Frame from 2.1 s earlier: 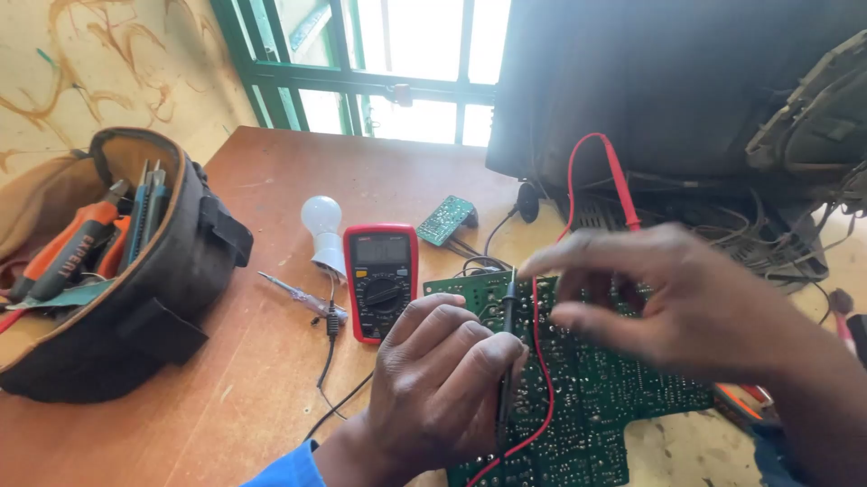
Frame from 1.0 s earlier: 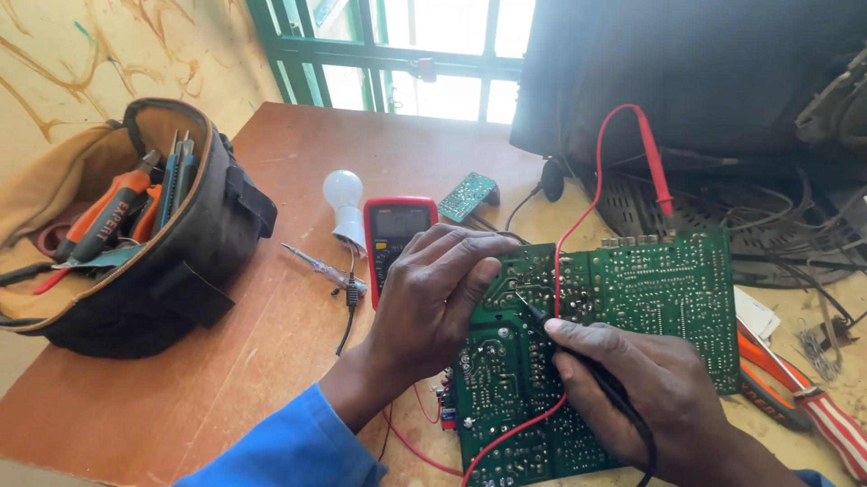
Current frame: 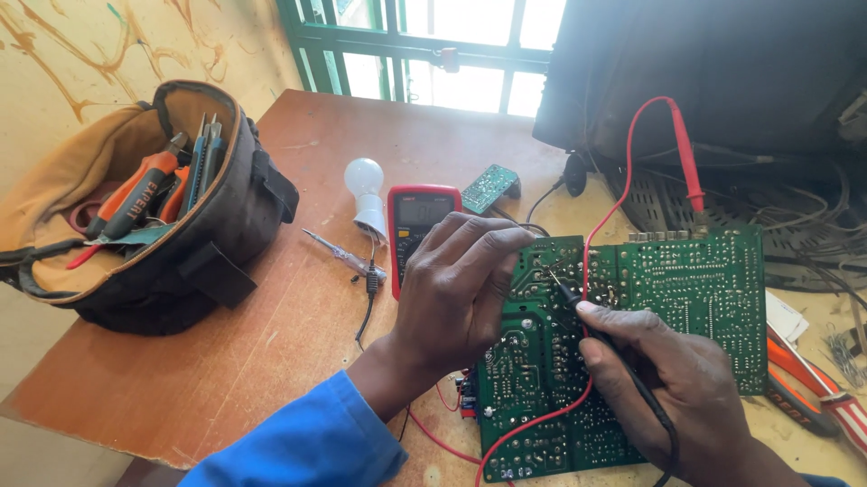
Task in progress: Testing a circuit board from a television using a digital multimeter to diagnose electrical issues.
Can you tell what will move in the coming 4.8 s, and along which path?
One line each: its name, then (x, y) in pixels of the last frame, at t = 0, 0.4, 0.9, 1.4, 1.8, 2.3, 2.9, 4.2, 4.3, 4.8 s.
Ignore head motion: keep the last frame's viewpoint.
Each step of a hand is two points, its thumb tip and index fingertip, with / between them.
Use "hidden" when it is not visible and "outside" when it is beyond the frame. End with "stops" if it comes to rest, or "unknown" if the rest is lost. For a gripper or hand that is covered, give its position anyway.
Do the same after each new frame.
black multimeter probe: (603, 338) (603, 335) (604, 331) (603, 329) (601, 331) (598, 335) (621, 349) (722, 315) (720, 313) (698, 337)
red digital multimeter: (423, 226) (423, 226) (423, 226) (423, 238) (419, 231) (426, 205) (440, 193) stops
left hand: (512, 251)/(532, 239) (521, 264)/(546, 252) (395, 189)/(405, 164) (406, 225)/(412, 172) (417, 227)/(402, 168) (430, 232)/(394, 149) (479, 251)/(477, 215) (536, 271)/(540, 269) stops
right hand: (593, 351)/(583, 313) (595, 351)/(585, 310) (595, 352)/(588, 308) (594, 352)/(592, 301) (590, 352)/(587, 303) (586, 353)/(583, 309) (613, 348)/(614, 329) (711, 312)/(696, 276) (711, 311)/(694, 277) (689, 340)/(666, 300)

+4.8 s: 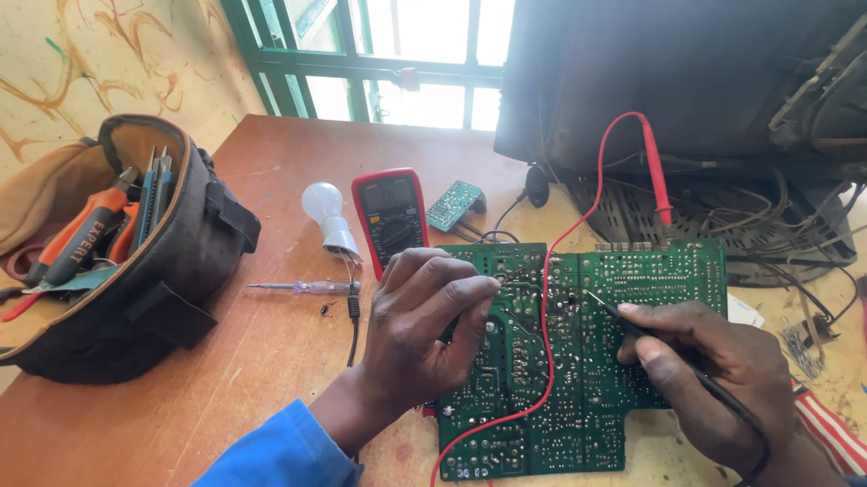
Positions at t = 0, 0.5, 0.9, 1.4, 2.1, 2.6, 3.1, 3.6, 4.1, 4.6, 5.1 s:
large green circuit board: (572, 352) (575, 349) (575, 352) (572, 350) (571, 348) (561, 335) (571, 341) (569, 350) (574, 347) (565, 349) (571, 346)
black multimeter probe: (657, 345) (653, 345) (648, 348) (647, 346) (647, 340) (644, 328) (650, 334) (659, 331) (644, 344) stops
left hand: (487, 294)/(492, 292) (502, 315)/(507, 313) (500, 311)/(502, 310) (443, 263)/(438, 236) (458, 264)/(462, 240) (454, 256)/(469, 232) (460, 257)/(472, 236) (455, 262)/(466, 248) (460, 271)/(467, 243) (465, 287)/(465, 243) (464, 289)/(467, 247)
right hand: (649, 348)/(625, 309) (641, 350)/(621, 313) (634, 350)/(616, 318) (630, 345)/(616, 316) (627, 339)/(616, 312) (618, 322)/(608, 301) (619, 327)/(613, 299) (627, 319)/(622, 296) (621, 348)/(616, 304) stops

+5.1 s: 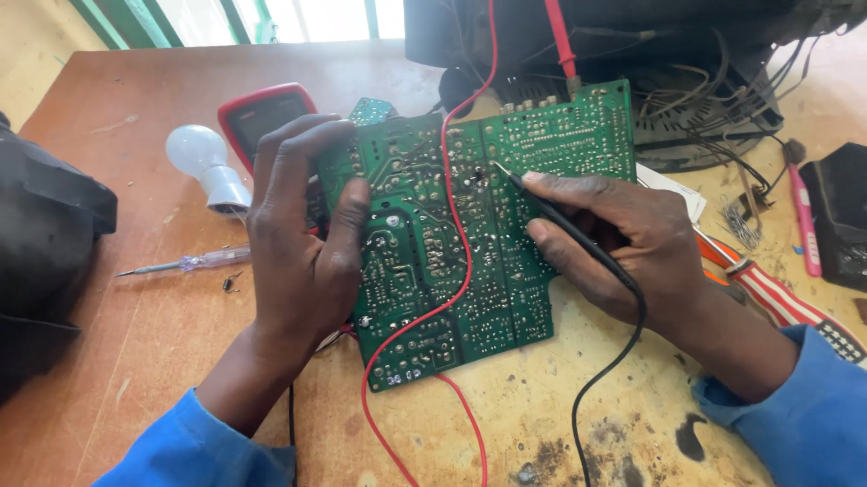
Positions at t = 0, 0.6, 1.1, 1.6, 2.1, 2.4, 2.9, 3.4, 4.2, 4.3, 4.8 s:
black multimeter probe: (561, 222) (561, 228) (562, 227) (565, 230) (574, 229) (607, 195) (598, 197) (600, 205) (613, 235) stops
left hand: (357, 184)/(352, 133) (350, 187)/(347, 134) (354, 187)/(351, 136) (356, 185)/(354, 137) (357, 182)/(356, 138) (358, 184)/(357, 150) (360, 183)/(367, 166) (362, 186)/(369, 171) stops
right hand: (534, 229)/(527, 184) (531, 228)/(521, 184) (531, 227)/(522, 186) (532, 231)/(518, 188) (538, 235)/(521, 185) (598, 186)/(565, 158) (582, 186)/(554, 163) (573, 193)/(559, 173) (565, 231)/(568, 227) stops

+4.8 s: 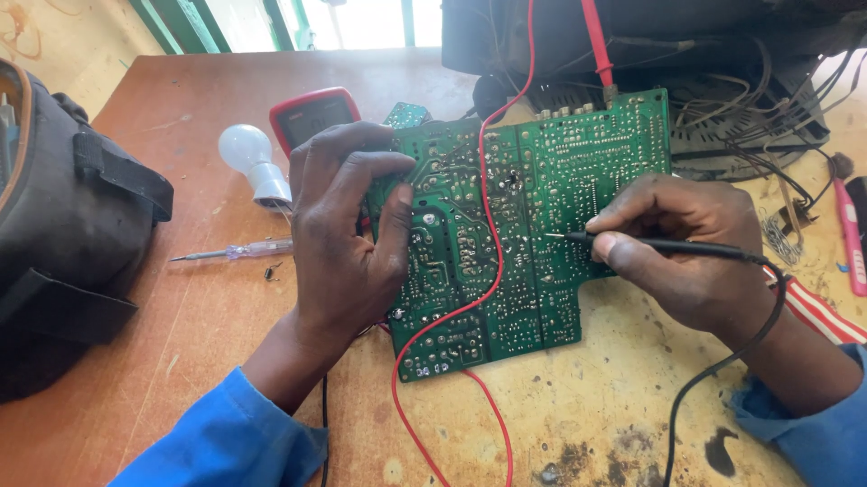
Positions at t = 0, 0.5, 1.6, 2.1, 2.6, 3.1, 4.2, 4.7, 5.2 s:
black multimeter probe: (643, 243) (626, 255) (619, 251) (619, 261) (648, 275) (643, 283) (640, 291) (642, 286) (646, 287)
right hand: (597, 238)/(595, 232) (585, 249)/(582, 245) (578, 247)/(576, 242) (578, 258)/(574, 255) (587, 290)/(605, 280) (582, 290)/(606, 295) (575, 296)/(611, 291) (572, 294)/(617, 291) (574, 287)/(620, 287)

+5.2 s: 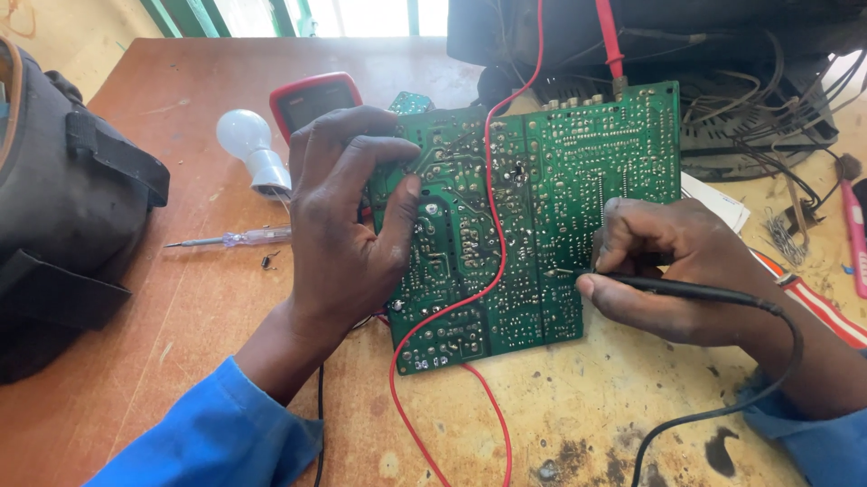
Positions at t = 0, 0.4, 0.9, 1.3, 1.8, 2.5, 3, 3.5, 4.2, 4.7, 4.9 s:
black multimeter probe: (653, 284) (641, 282) (626, 274) (630, 277) (621, 276) (619, 278) (618, 274) (618, 270) (617, 277) (722, 162) (749, 125)
right hand: (579, 282)/(626, 283) (570, 288)/(600, 290) (578, 278)/(585, 273) (578, 281)/(587, 278) (574, 283)/(580, 278) (572, 280)/(578, 275) (573, 276)/(580, 269) (573, 274)/(575, 264) (568, 279)/(574, 274) (659, 170)/(666, 134) (687, 129)/(698, 94)

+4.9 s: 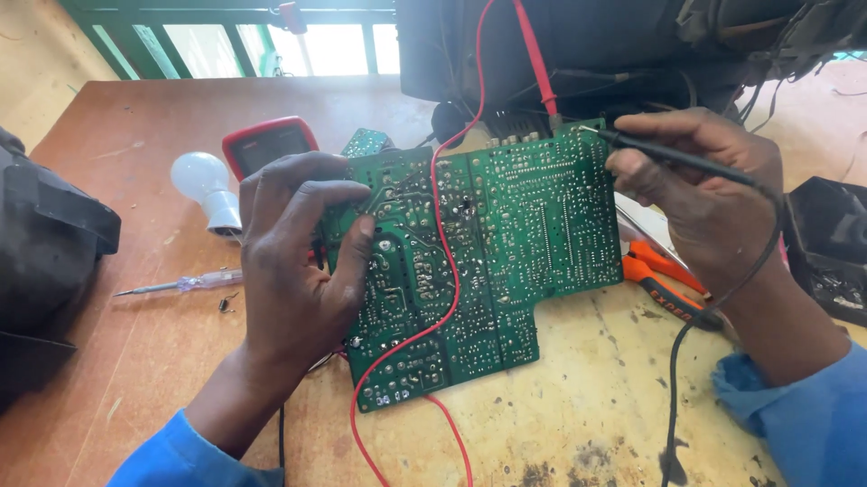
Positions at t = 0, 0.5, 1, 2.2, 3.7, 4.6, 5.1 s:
black multimeter probe: (667, 154) (654, 167) (646, 168) (665, 160) (674, 195) (670, 230) (644, 264)
right hand: (614, 159)/(623, 127) (600, 168)/(615, 145) (601, 163)/(610, 146) (623, 148)/(630, 146) (607, 192)/(618, 198) (599, 233)/(617, 241) (585, 268)/(609, 275)

